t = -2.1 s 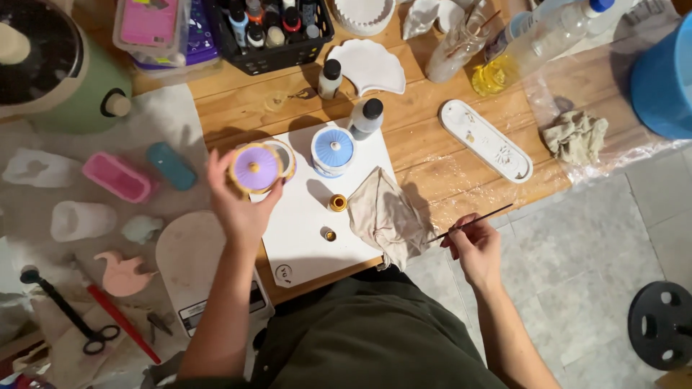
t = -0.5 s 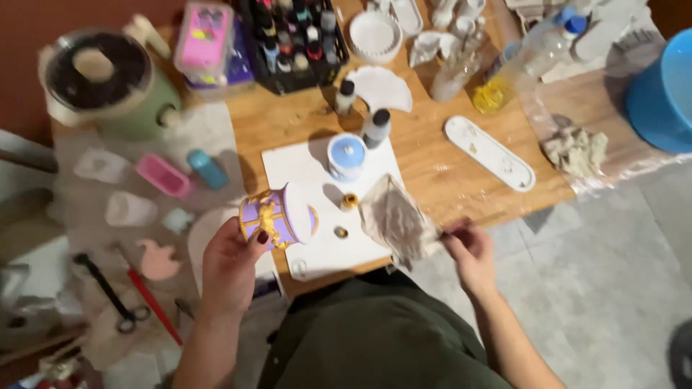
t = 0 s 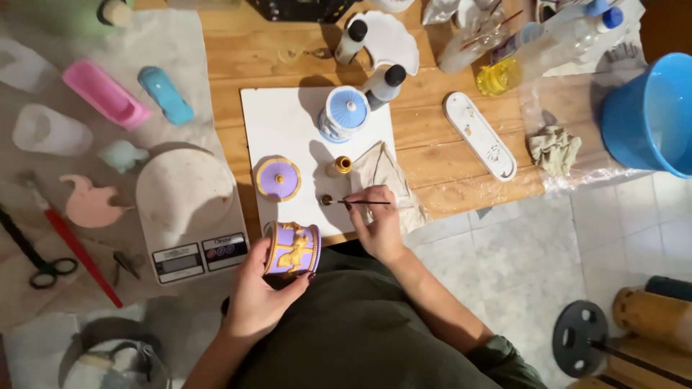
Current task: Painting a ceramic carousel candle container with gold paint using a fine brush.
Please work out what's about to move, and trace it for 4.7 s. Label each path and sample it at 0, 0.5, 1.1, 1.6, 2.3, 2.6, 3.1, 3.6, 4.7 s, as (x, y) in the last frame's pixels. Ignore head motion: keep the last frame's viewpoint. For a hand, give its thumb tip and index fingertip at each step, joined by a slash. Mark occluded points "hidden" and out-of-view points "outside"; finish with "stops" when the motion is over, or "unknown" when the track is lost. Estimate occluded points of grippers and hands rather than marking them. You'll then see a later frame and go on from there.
purple carousel container with gold horses: (292, 250) (289, 250) (301, 248) (368, 281) (392, 301) stops
fine black paintbrush: (360, 202) (349, 206) (441, 201) outside outside outside outside outside outside
left hand: (308, 276)/(289, 241) (305, 277)/(286, 243) (323, 283)/(290, 236) (372, 323)/(380, 303) (396, 355)/(410, 336) stops
right hand: (352, 208)/(348, 200) (340, 210)/(337, 202) (438, 207)/(441, 198) outside/(490, 381) outside outside outside outside outside

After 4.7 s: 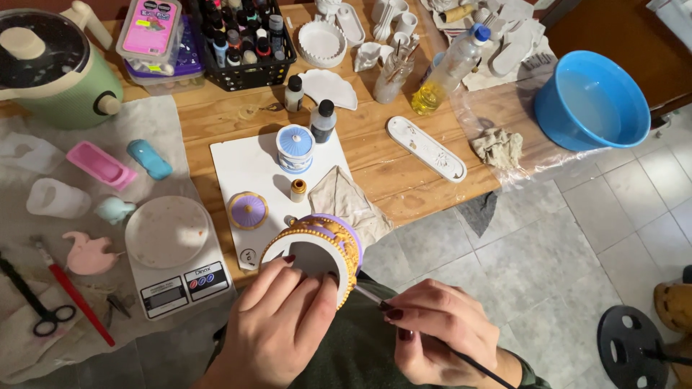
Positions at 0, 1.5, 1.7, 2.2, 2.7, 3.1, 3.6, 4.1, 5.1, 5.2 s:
purple carousel container with gold horses: (313, 258) (310, 260) (309, 260) (308, 260) (314, 260) (320, 262) (318, 261) (240, 265) (263, 262) (262, 260)
fine black paintbrush: (435, 338) (420, 344) (417, 344) (416, 343) (415, 341) (424, 338) (419, 332) (334, 220) (318, 224) (334, 216)
left hand: (327, 305)/(329, 279) (325, 301)/(323, 273) (325, 299)/(324, 272) (324, 295)/(323, 270) (332, 299)/(317, 265) (335, 306)/(313, 264) (334, 307)/(301, 256) (262, 285)/(229, 257) (277, 286)/(246, 245) (276, 287)/(244, 245)
right hand: (403, 318)/(403, 312) (388, 326)/(394, 319) (388, 325)/(391, 318) (384, 326)/(387, 319) (387, 322)/(391, 314) (393, 319)/(394, 309) (390, 313)/(391, 304) (323, 228)/(319, 224) (309, 227)/(307, 222) (321, 222)/(319, 217)

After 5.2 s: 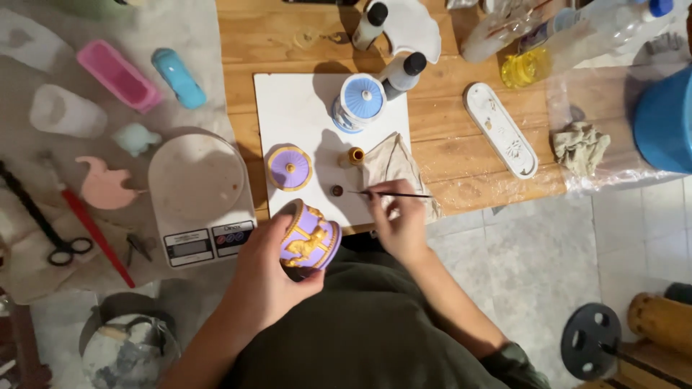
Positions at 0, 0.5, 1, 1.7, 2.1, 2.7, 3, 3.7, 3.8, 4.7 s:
purple carousel container with gold horses: (308, 237) (363, 273) (376, 283) (377, 283) (377, 283) (376, 279) (369, 274) (367, 278) (370, 282) (377, 296)
fine black paintbrush: (389, 194) (479, 359) (483, 387) (482, 387) (484, 385) outside outside (528, 380) (522, 377) (519, 368)
left hand: (319, 269)/(291, 216) (384, 325)/(358, 258) (392, 335)/(367, 258) (393, 337)/(371, 264) (391, 332)/(370, 261) (389, 328)/(364, 258) (380, 318)/(361, 265) (370, 313)/(356, 280) (372, 321)/(358, 281) (374, 342)/(366, 292)
right hand: (373, 197)/(372, 192) (430, 325)/(445, 330) (431, 339)/(453, 354) (426, 339)/(448, 355) (427, 344)/(450, 357) (426, 349)/(450, 361) (424, 342)/(445, 357) (470, 348)/(487, 357) (467, 348)/(484, 356) (463, 350)/(480, 355)

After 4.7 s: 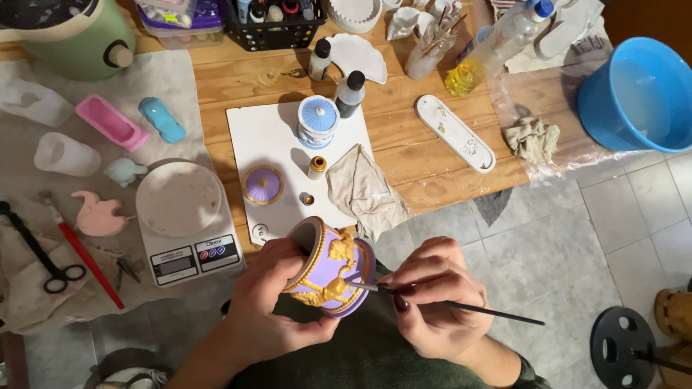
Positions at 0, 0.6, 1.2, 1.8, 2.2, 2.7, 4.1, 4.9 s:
fine black paintbrush: (444, 303) (444, 306) (446, 317) (438, 338) (425, 340) (429, 336) (443, 283) (439, 305)
left hand: (335, 312)/(317, 263) (336, 313)/(320, 266) (333, 310)/(317, 267) (336, 312)/(317, 266) (334, 311)/(319, 263) (335, 312)/(317, 262) (344, 323)/(331, 253) (347, 317)/(325, 244)
right hand: (399, 297)/(410, 296) (399, 296)/(409, 296) (397, 303)/(408, 306) (385, 315)/(404, 316) (377, 330)/(402, 325) (384, 317)/(404, 319) (395, 280)/(404, 278) (390, 289)/(404, 288)

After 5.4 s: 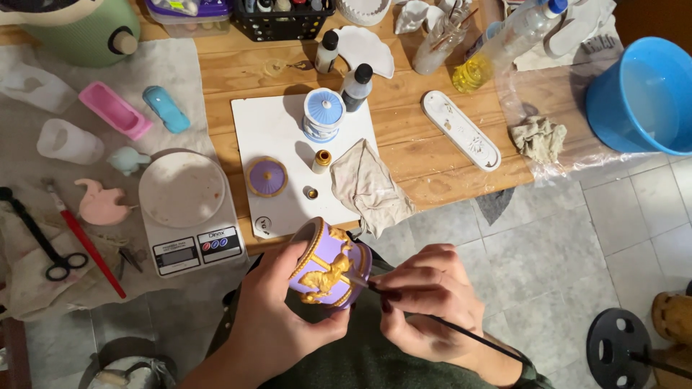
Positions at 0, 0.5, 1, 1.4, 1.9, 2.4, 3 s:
purple carousel container with gold horses: (329, 264) (329, 263) (329, 267) (305, 256) (266, 257) (275, 252) (289, 207)
fine black paintbrush: (435, 317) (446, 314) (448, 291) (494, 232) (346, 204) (337, 202) (422, 184)
left hand: (347, 304)/(324, 244) (345, 304)/(320, 245) (346, 312)/(323, 255) (312, 308)/(298, 238) (225, 256)/(239, 242) (241, 255)/(256, 246) (279, 244)/(284, 234)
right hand: (384, 296)/(399, 295) (388, 292)/(404, 292) (400, 279)/(411, 280) (458, 226)/(465, 224) (336, 208)/(335, 202) (328, 205)/(327, 199) (405, 197)/(400, 191)

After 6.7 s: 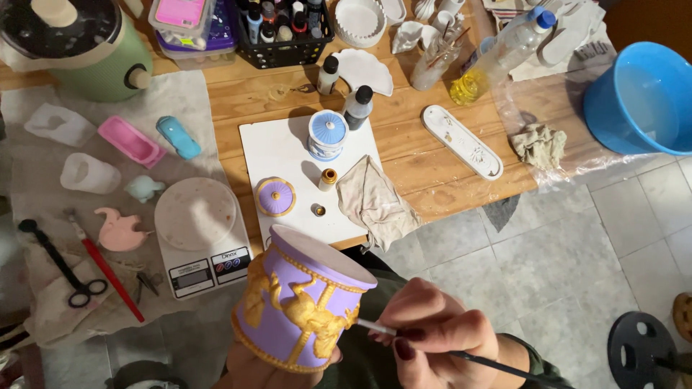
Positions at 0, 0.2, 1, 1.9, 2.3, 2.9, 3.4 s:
purple carousel container with gold horses: hidden hidden (295, 272) (294, 266) (324, 282) (326, 295) (325, 295)
fine black paintbrush: (463, 356) (432, 351) (411, 337) (423, 341) (502, 265) (460, 264) (456, 265)
right hand: (401, 345)/(427, 335) (396, 338)/(425, 336) (382, 330)/(398, 320) (387, 337)/(405, 325) (436, 280)/(447, 276) (401, 293)/(408, 287) (399, 294)/(406, 289)

